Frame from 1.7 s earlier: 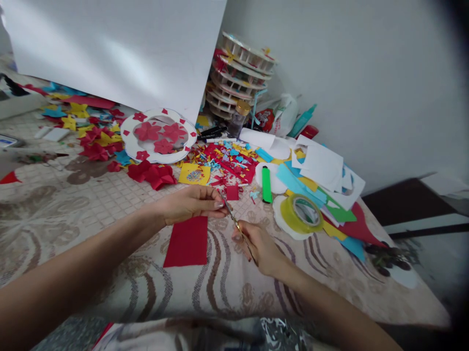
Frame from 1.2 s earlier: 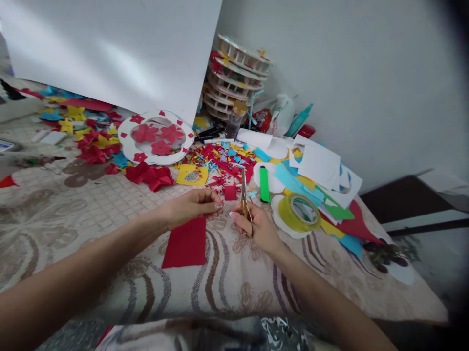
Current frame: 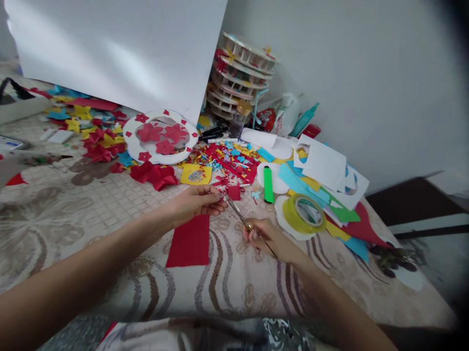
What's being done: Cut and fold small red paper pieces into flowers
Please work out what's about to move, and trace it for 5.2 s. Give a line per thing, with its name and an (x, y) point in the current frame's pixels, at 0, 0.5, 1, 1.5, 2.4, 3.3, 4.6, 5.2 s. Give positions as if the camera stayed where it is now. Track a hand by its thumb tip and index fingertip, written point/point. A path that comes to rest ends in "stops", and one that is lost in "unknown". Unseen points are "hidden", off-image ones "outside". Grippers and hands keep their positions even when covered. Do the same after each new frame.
gold-handled scissors: (245, 223) (249, 231) (250, 233) (245, 224) (245, 217) (242, 222) stops
left hand: (224, 197)/(220, 200) (225, 202)/(222, 202) (227, 205)/(222, 204) (227, 199)/(223, 205) (218, 195)/(217, 192) (215, 195)/(215, 194) (218, 193)/(216, 197) (222, 196)/(219, 197)
right hand: (245, 233)/(249, 243) (245, 240)/(261, 248) (245, 242)/(263, 249) (237, 233)/(250, 235) (240, 223)/(244, 231) (236, 226)/(249, 237) (233, 228)/(246, 238) (240, 231)/(250, 240)

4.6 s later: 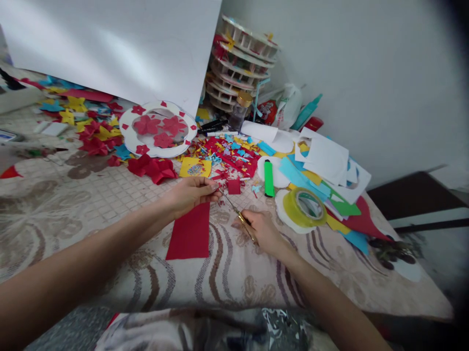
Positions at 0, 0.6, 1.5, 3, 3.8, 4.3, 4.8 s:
gold-handled scissors: (241, 216) (242, 216) (243, 218) (267, 206) (272, 212) stops
small folded red paper piece: (221, 188) (220, 189) (218, 192) (221, 187) (225, 197) stops
left hand: (218, 186)/(215, 190) (221, 189)/(219, 190) (221, 191)/(219, 192) (223, 188)/(217, 189) (227, 201)/(221, 196) (223, 194)/(220, 194) (224, 194)/(221, 196)
right hand: (232, 221)/(246, 231) (240, 224)/(249, 233) (236, 226)/(253, 233) (272, 214)/(274, 211) (227, 194)/(229, 198) stops

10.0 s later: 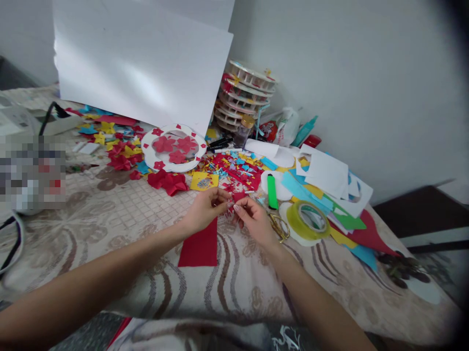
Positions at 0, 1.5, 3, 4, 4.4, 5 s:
small folded red paper piece: (233, 203) (234, 203) (235, 205) (233, 203) (255, 179) hidden
left hand: (233, 205)/(230, 200) (235, 207)/(231, 203) (233, 207)/(232, 201) (233, 204)/(229, 198) (224, 187)/(221, 186) (226, 190)/(223, 190)
right hand: (236, 206)/(235, 210) (238, 207)/(238, 211) (250, 196)/(242, 207) (239, 205)/(239, 210) (255, 176)/(257, 182) (248, 208)/(241, 205)

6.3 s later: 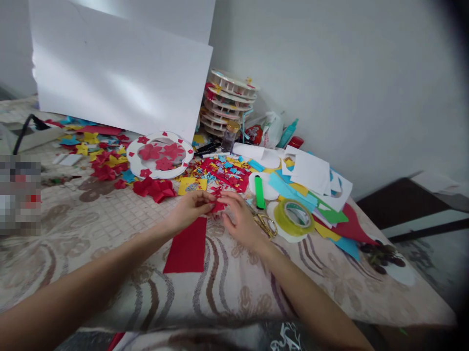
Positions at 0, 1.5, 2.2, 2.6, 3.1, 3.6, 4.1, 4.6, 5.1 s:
left hand: (217, 206)/(215, 203) (220, 206)/(217, 209) (221, 210)/(218, 211) (222, 210)/(219, 212) (218, 205)/(214, 206) (220, 210)/(216, 204) (223, 210)/(217, 212) stops
right hand: (226, 214)/(216, 202) (227, 207)/(229, 208) (225, 208)/(225, 209) (226, 206)/(226, 209) (225, 208)/(225, 207) (226, 206)/(227, 209) (227, 205)/(229, 205) stops

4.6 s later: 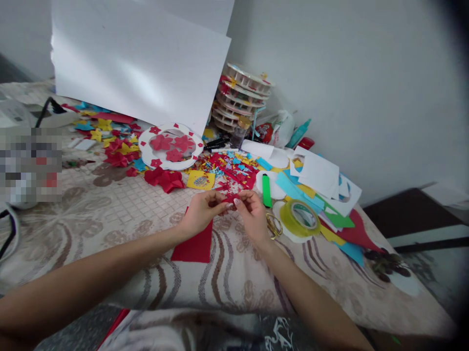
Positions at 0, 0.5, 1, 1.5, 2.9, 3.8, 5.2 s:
left hand: (232, 205)/(226, 206) (231, 204)/(226, 208) (232, 203)/(226, 209) (225, 189)/(228, 201) (232, 202)/(229, 208) (228, 196)/(224, 204) (231, 206)/(225, 215)
right hand: (237, 200)/(239, 196) (237, 200)/(238, 198) (237, 200)/(238, 198) (238, 199)/(239, 197) (235, 202)/(238, 200) (239, 198)/(233, 208) (233, 204)/(238, 213)

